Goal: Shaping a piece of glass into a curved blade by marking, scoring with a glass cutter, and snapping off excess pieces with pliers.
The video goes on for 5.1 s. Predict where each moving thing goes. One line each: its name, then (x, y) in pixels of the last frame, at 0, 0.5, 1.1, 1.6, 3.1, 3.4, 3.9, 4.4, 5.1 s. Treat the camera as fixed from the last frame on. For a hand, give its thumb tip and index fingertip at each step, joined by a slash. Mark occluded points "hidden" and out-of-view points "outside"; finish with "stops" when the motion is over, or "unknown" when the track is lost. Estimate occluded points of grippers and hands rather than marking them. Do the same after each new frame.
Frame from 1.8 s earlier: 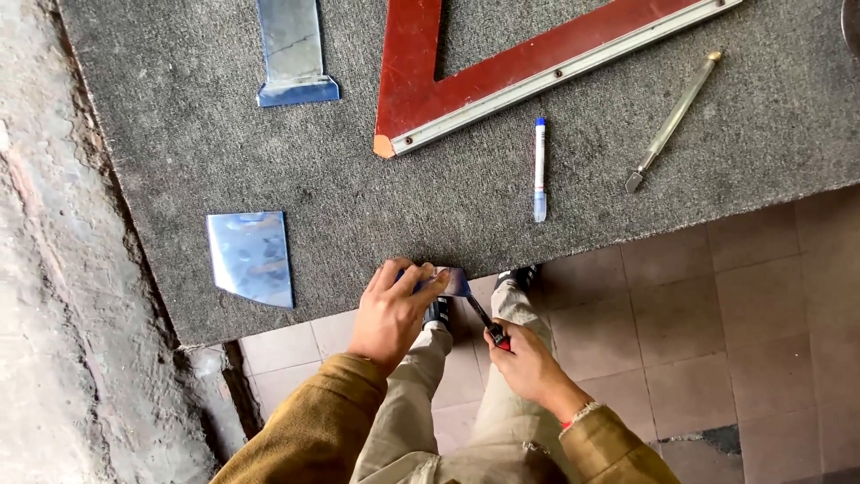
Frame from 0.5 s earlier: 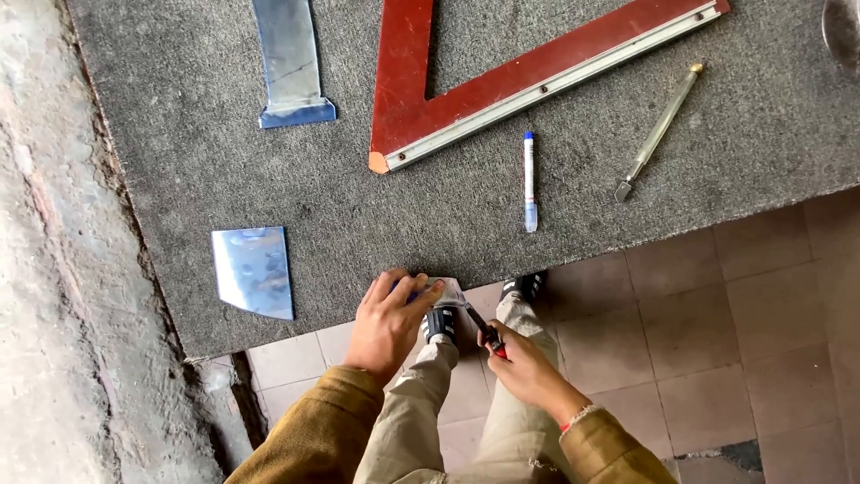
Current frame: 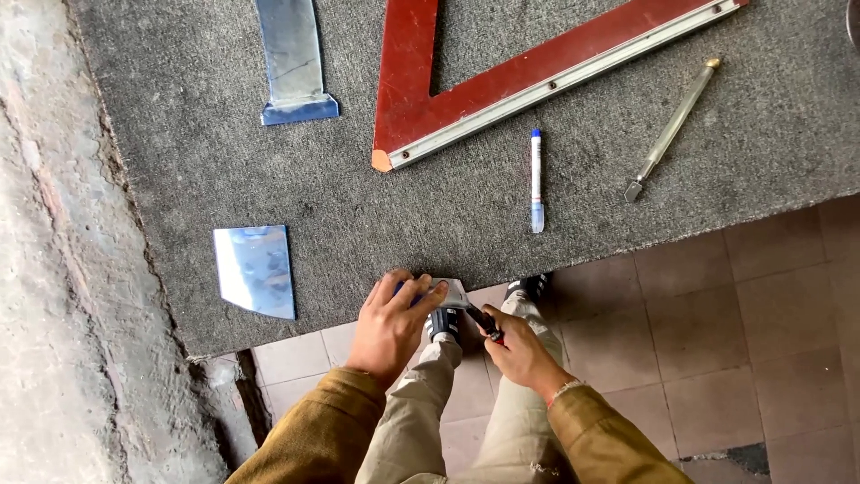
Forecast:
small blue glass piece: (435, 293) (435, 293) (439, 294) outside outside outside outside outside outside
red-handled pliers: (488, 325) (485, 331) (522, 355) (612, 483) outside outside outside outside outside
left hand: (428, 298)/(444, 294) (423, 303)/(443, 289) (438, 309)/(439, 274) outside/(439, 469) unknown
right hand: (490, 339)/(488, 337) (486, 343)/(487, 349) (525, 374)/(514, 375) outside/(573, 477) outside outside outside outside outside

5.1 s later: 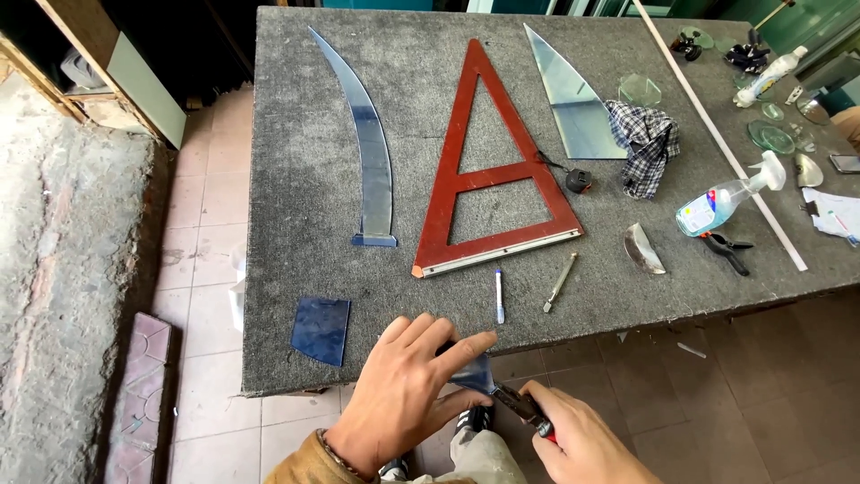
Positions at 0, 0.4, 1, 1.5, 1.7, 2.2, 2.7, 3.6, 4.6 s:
small blue glass piece: (461, 368) (457, 373) (419, 333) (346, 323) (346, 323) (347, 327) (339, 330) (335, 332) (287, 338)
red-handled pliers: (532, 414) (541, 388) (484, 376) (489, 386) (456, 400) (426, 394) (420, 397) (415, 392) (392, 398)
left hand: (494, 399)/(492, 337) (489, 415)/(471, 340) (417, 327)/(425, 331) (343, 296)/(353, 301) (342, 295)/(343, 314) (343, 301)/(342, 325) (335, 302)/(345, 314) (335, 304)/(345, 319) (280, 317)/(300, 319)
right hand: (545, 435)/(521, 418) (516, 402)/(509, 404) (450, 356)/(458, 384) (478, 408)/(472, 405) (427, 419)/(444, 429) (433, 420)/(411, 407) (433, 416)/(405, 404) (429, 416)/(397, 401) (411, 425)/(391, 408)

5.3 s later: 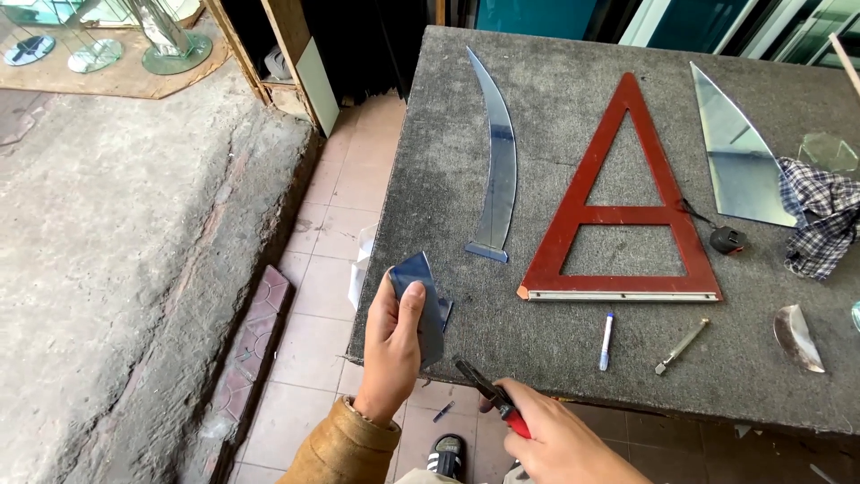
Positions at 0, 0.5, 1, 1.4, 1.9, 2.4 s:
small blue glass piece: (419, 308) (436, 314) (430, 309) (420, 306) (407, 305) (439, 296)
red-handled pliers: (500, 401) (503, 403) (495, 403) (508, 403) (505, 407) (543, 404)
left hand: (416, 287)/(426, 294) (442, 301)/(442, 312) (427, 292)/(438, 291) (412, 288)/(424, 296) (399, 282)/(404, 259) (430, 277)/(435, 287)
right hand: (507, 430)/(496, 383) (513, 433)/(510, 403) (506, 434)/(492, 419) (518, 432)/(506, 415) (518, 437)/(509, 432) (543, 433)/(537, 433)

